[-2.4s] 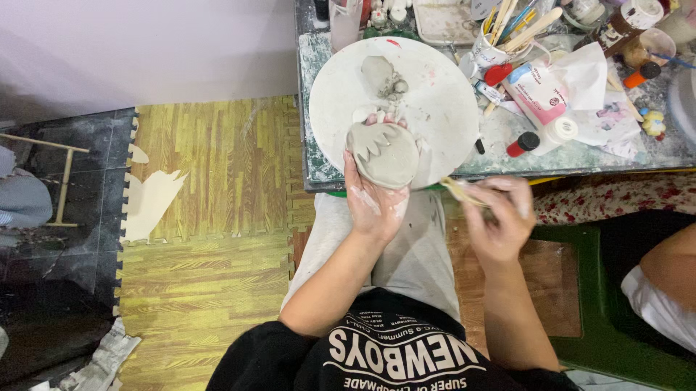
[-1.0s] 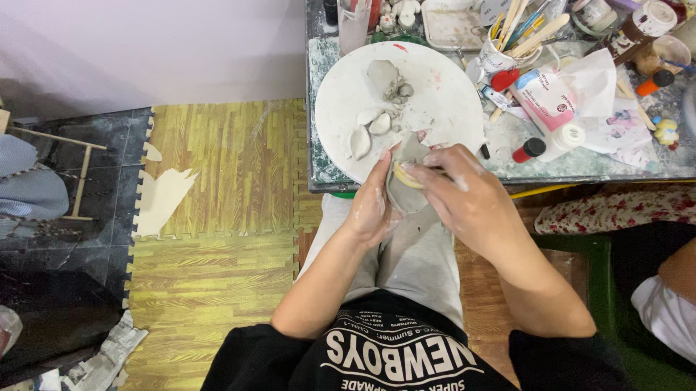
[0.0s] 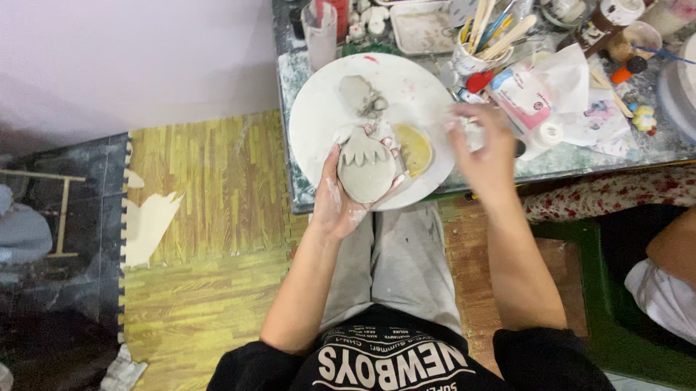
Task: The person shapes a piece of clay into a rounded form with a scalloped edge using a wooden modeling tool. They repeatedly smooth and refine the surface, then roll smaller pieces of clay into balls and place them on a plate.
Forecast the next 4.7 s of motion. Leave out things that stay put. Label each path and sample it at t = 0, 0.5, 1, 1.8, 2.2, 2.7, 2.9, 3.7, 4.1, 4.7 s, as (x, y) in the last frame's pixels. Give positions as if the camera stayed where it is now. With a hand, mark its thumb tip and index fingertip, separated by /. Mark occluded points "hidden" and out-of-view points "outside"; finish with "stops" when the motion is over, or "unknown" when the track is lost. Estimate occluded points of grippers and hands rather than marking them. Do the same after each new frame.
gray strawberry-shaped clay piece: (365, 168) (373, 170) (375, 175) (370, 175) (371, 173) (383, 176) (389, 175) (399, 177) (396, 176) (410, 196)
wooden modeling tool: (506, 40) (506, 40) (523, 17) outside (611, 42) (540, 75) (503, 58) outside (440, 13) (432, 171)
left hand: (335, 146)/(371, 132) (345, 145)/(380, 131) (349, 151)/(382, 138) (342, 150)/(375, 140) (345, 148)/(376, 139) (354, 150)/(393, 140) (362, 149)/(399, 139) (370, 153)/(408, 139) (366, 152)/(406, 138) (375, 168)/(422, 162)
right hand: (456, 128)/(458, 112) (499, 37)/(518, 29) outside outside (606, 84)/(586, 66) (502, 79)/(497, 92) (472, 65)/(477, 70) (324, 2)/outside (468, 17)/(469, 23) (404, 175)/(427, 166)

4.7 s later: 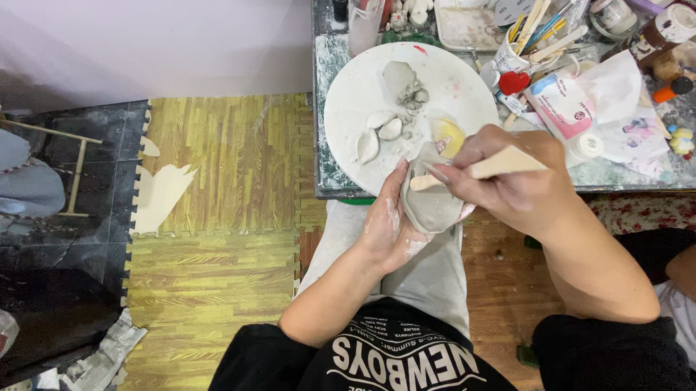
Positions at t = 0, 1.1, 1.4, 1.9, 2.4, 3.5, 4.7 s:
wooden modeling tool: (478, 171) (453, 155) (469, 149) (486, 136) (499, 175) (511, 196) (563, 194)
left hand: (401, 163)/(449, 162) (402, 163)/(447, 156) (389, 159)/(441, 149) (398, 161)/(450, 154) (395, 163)/(447, 158) (391, 162)/(438, 148) (396, 162)/(447, 150)
right hand: (435, 173)/(460, 166) (416, 153)/(449, 156) (437, 141)/(454, 151) (472, 117)/(476, 134) (472, 159)/(486, 171) (484, 167)/(503, 194) (573, 186)/(580, 188)

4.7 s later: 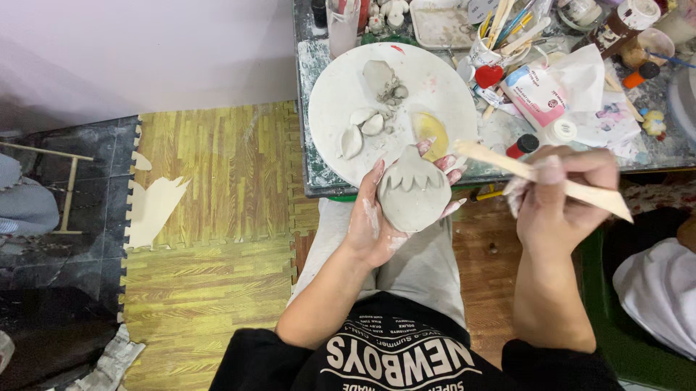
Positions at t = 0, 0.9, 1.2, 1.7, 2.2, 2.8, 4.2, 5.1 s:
gray strawberry-shaped clay piece: (413, 192) (411, 195) (412, 198) (407, 195) (407, 197) (407, 198) (400, 187) (379, 141)
wooden modeling tool: (541, 177) (488, 192) (490, 189) (494, 207) (503, 212) (509, 213) (513, 204) (509, 193)
left hand: (380, 157)/(429, 143) (378, 165)/(423, 151) (377, 167)/(424, 160) (375, 162)/(418, 145) (377, 162)/(419, 148) (376, 163)/(420, 149) (365, 159)/(412, 140) (345, 123)/(378, 109)
right hand: (548, 169)/(556, 171) (482, 187)/(491, 191) (486, 180)/(494, 186) (497, 200)/(508, 204) (485, 216)/(500, 210) (496, 217)/(509, 207) (528, 204)/(531, 202) (525, 199)/(518, 196)

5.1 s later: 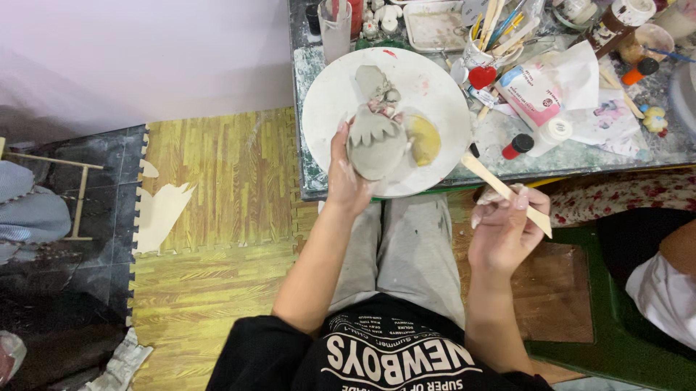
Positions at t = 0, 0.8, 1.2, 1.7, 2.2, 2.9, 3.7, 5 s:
gray strawberry-shaped clay piece: (376, 144) (385, 164) (386, 168) (385, 173) (385, 175) (381, 177) (351, 168) (375, 173)
wooden modeling tool: (508, 193) (472, 209) (480, 208) (465, 204) (460, 212) (455, 198) (350, 1) (470, 182)
left hand: (342, 128)/(375, 113) (351, 142)/(383, 123) (361, 144)/(385, 127) (372, 152)/(392, 135) (367, 155)/(387, 138) (366, 153)/(386, 136) (312, 155)/(333, 124) (352, 152)/(381, 128)
right hand: (524, 199)/(517, 197) (480, 210)/(490, 211) (487, 212)/(493, 203) (476, 209)/(479, 205) (469, 211)/(472, 206) (470, 199)/(471, 196) (337, 8)/(350, 2) (485, 176)/(493, 169)

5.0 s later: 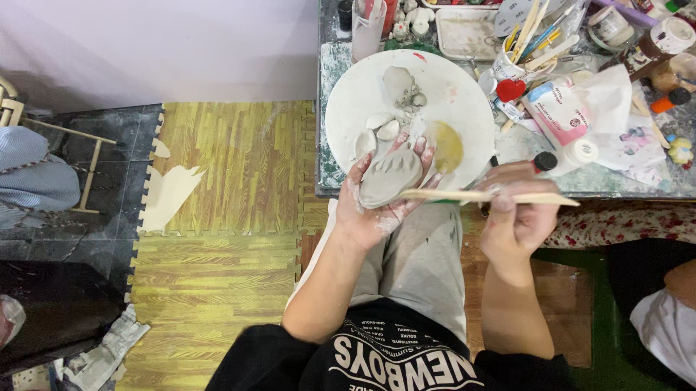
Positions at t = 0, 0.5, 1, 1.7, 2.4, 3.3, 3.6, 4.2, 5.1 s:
gray strawberry-shaped clay piece: (390, 177) (391, 184) (393, 185) (393, 183) (398, 187) (400, 192) (401, 192) (395, 192) (393, 193)
wooden modeling tool: (488, 197) (498, 200) (501, 201) (543, 206) (505, 198) (501, 233) (487, 230) (517, 203) (534, 193)
left hand: (369, 154)/(402, 133) (369, 159)/(405, 137) (372, 159)/(408, 138) (355, 155)/(396, 124) (363, 159)/(407, 133) (364, 167)/(406, 136) (368, 170)/(406, 132) (362, 158)/(407, 132) (369, 158)/(410, 137)
right hand: (504, 193)/(513, 186) (508, 202)/(516, 200) (516, 205)/(521, 203) (572, 209)/(561, 210) (507, 194)/(513, 195) (493, 220)/(506, 224) (479, 221)/(487, 229) (536, 187)/(543, 205) (563, 175)/(550, 191)

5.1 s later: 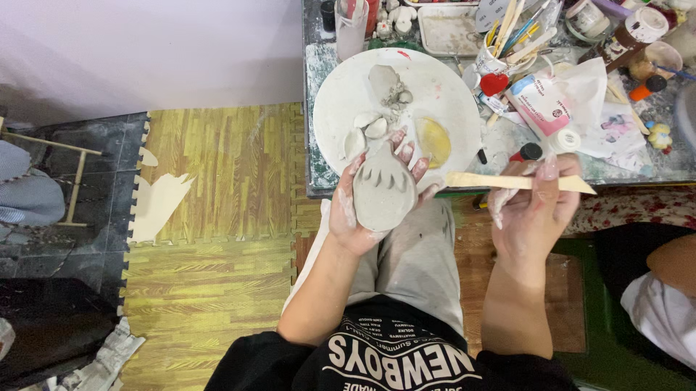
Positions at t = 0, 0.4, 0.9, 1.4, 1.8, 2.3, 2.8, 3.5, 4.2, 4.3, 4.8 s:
wooden modeling tool: (521, 182) (475, 184) (502, 181) (528, 210) (501, 219) (495, 222) (485, 229) (463, 225) (476, 219) (460, 226) (465, 224)
left hand: (359, 156)/(398, 133) (363, 164)/(398, 145) (366, 162)/(402, 149) (347, 169)/(391, 138) (352, 171)/(392, 138) (344, 168)/(384, 138) (350, 168)/(387, 136) (348, 174)/(376, 136) (347, 165)/(382, 135) (351, 164)/(387, 134) (355, 164)/(396, 137)
right hand: (548, 164)/(537, 180) (502, 165)/(491, 181) (532, 165)/(517, 179) (525, 210)/(511, 202) (509, 220)/(508, 210) (500, 216)/(495, 209) (485, 227)/(501, 222) (463, 220)/(476, 219) (480, 216)/(483, 212) (470, 222)/(473, 218) (472, 216)/(481, 213)

